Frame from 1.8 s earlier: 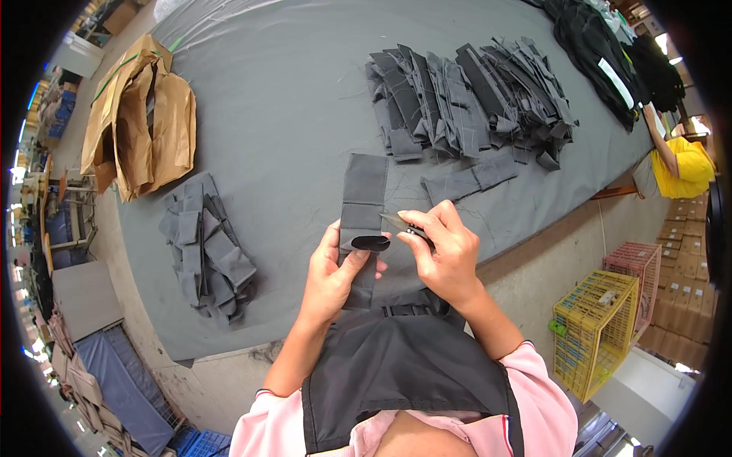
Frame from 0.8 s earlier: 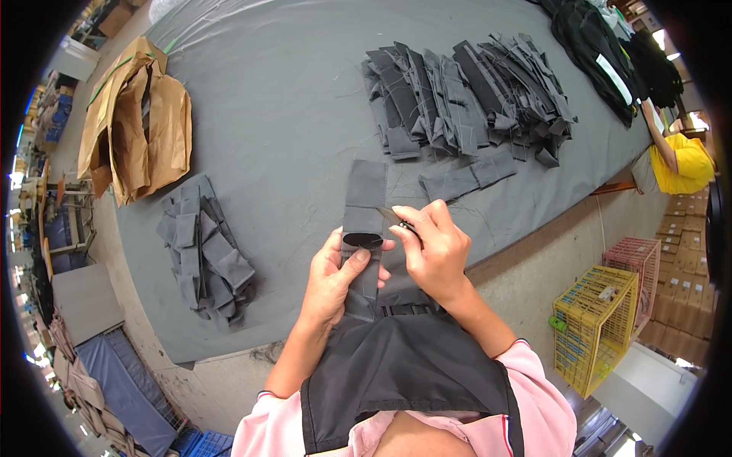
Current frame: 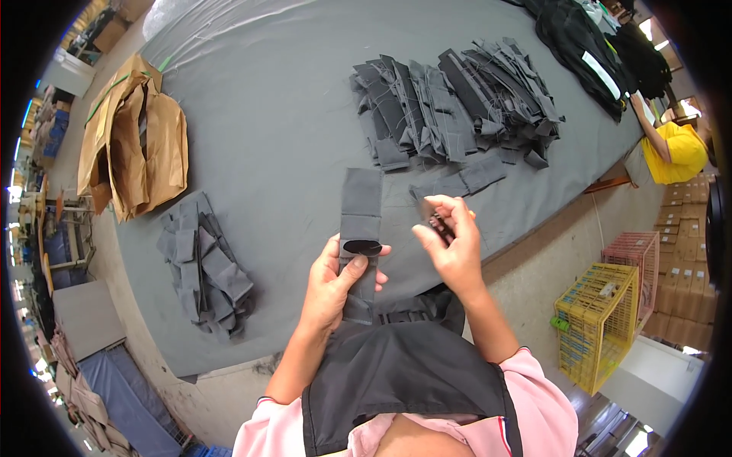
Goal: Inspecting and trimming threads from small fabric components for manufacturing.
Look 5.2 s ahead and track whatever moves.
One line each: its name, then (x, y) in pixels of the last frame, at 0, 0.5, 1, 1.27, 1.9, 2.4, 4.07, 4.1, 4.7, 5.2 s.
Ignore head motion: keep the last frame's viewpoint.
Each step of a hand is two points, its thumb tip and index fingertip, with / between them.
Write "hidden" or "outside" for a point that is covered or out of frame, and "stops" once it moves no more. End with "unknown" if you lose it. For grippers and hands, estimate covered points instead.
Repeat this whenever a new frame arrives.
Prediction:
grey fabric strap with loop: (360, 238) (365, 246) (368, 247) (371, 249) (374, 267) (398, 259) (356, 240) stops
thread snips with orange cord: (439, 225) (379, 234) (380, 234) (385, 237) (392, 249) (432, 238) (478, 246) (478, 246) (482, 244) (625, 82)
left hand: (365, 253)/(366, 237) (374, 263)/(369, 237) (376, 266)/(371, 239) (377, 268)/(374, 241) (380, 277)/(376, 261) (394, 275)/(397, 252) (361, 243)/(361, 235) stops
right hand: (419, 226)/(431, 209) (393, 241)/(386, 222) (388, 240)/(383, 221) (389, 242)/(388, 223) (397, 248)/(389, 231) (415, 239)/(419, 237) (470, 240)/(459, 240) (470, 240)/(459, 240) (474, 239)/(462, 239) (611, 74)/(613, 65)

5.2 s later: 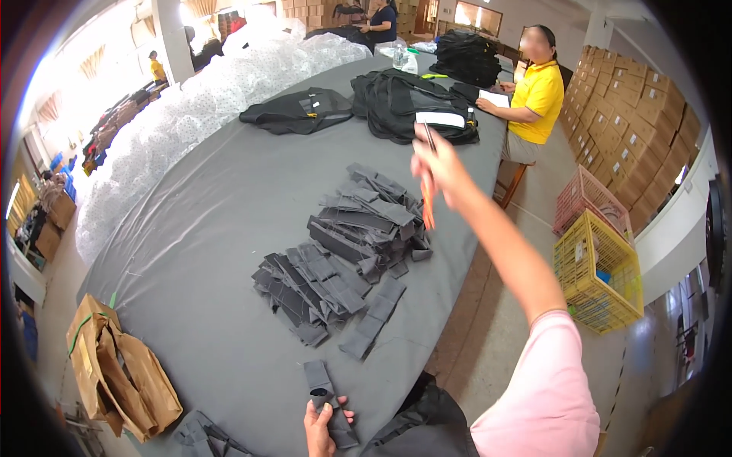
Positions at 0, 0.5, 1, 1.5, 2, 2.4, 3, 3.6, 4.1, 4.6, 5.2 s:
thread snips with orange cord: (430, 141) (384, 297) (406, 362) (384, 370) stops
right hand: (413, 151)/(415, 134) (378, 301)/(362, 294) (396, 370)/(384, 368) (376, 378)/(368, 379) stops

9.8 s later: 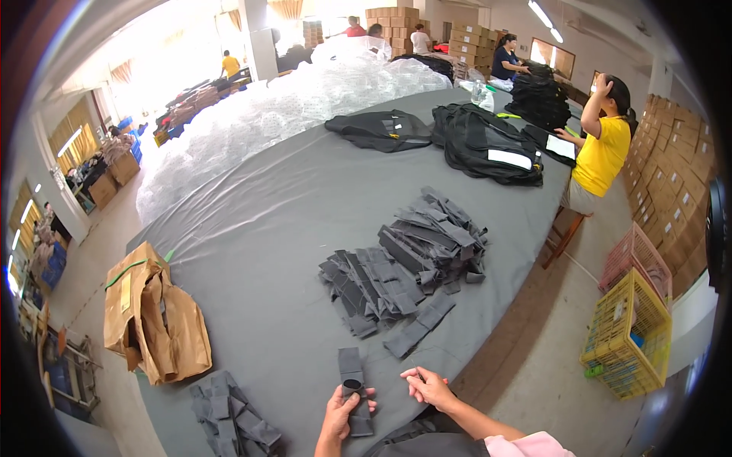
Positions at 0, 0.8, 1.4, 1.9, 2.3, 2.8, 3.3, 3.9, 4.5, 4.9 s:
grey fabric strap with loop: (355, 387) (353, 389) (351, 388) (354, 422) (342, 374) (344, 389) (340, 386) (339, 387) (339, 389) (349, 388)
thread snips with orange cord: (420, 376) (420, 376) (376, 314) hidden hidden hidden hidden (366, 412) (367, 413) (379, 406)
right hand: (410, 378)/(402, 376) (410, 379)/(403, 378) (366, 317)/(353, 307) outside outside outside/(280, 445) (330, 429)/(320, 413) (357, 416)/(354, 413) (359, 419)/(357, 415) (370, 413)/(362, 411)

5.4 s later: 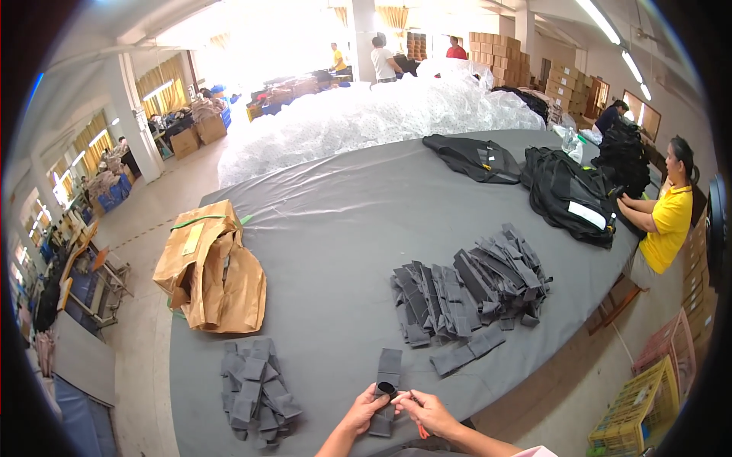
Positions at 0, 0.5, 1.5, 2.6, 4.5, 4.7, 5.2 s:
thread snips with orange cord: (414, 400) (419, 392) (417, 390) (410, 398) (580, 432) (499, 408) (410, 366)
right hand: (402, 400)/(394, 401) (406, 393)/(398, 396) (405, 392)/(397, 395) (398, 400)/(390, 401) outside outside (401, 364)/(385, 371)

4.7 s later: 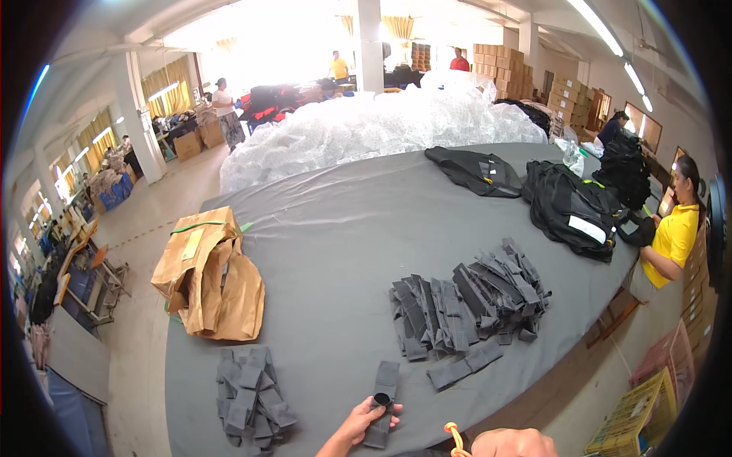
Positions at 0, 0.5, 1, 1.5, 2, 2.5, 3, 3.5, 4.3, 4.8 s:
thread snips with orange cord: (496, 424) (407, 380) (415, 393) (415, 397) (416, 401) (430, 385) (206, 180) (279, 331) (143, 226) (207, 158)
right hand: outside (399, 378)/(383, 384) (404, 393)/(393, 397) (404, 395)/(393, 400) (404, 400)/(394, 403) (413, 385)/(403, 388) (203, 201)/(207, 190) (285, 338)/(269, 315) (143, 247)/(150, 231) (204, 155)/(209, 155)

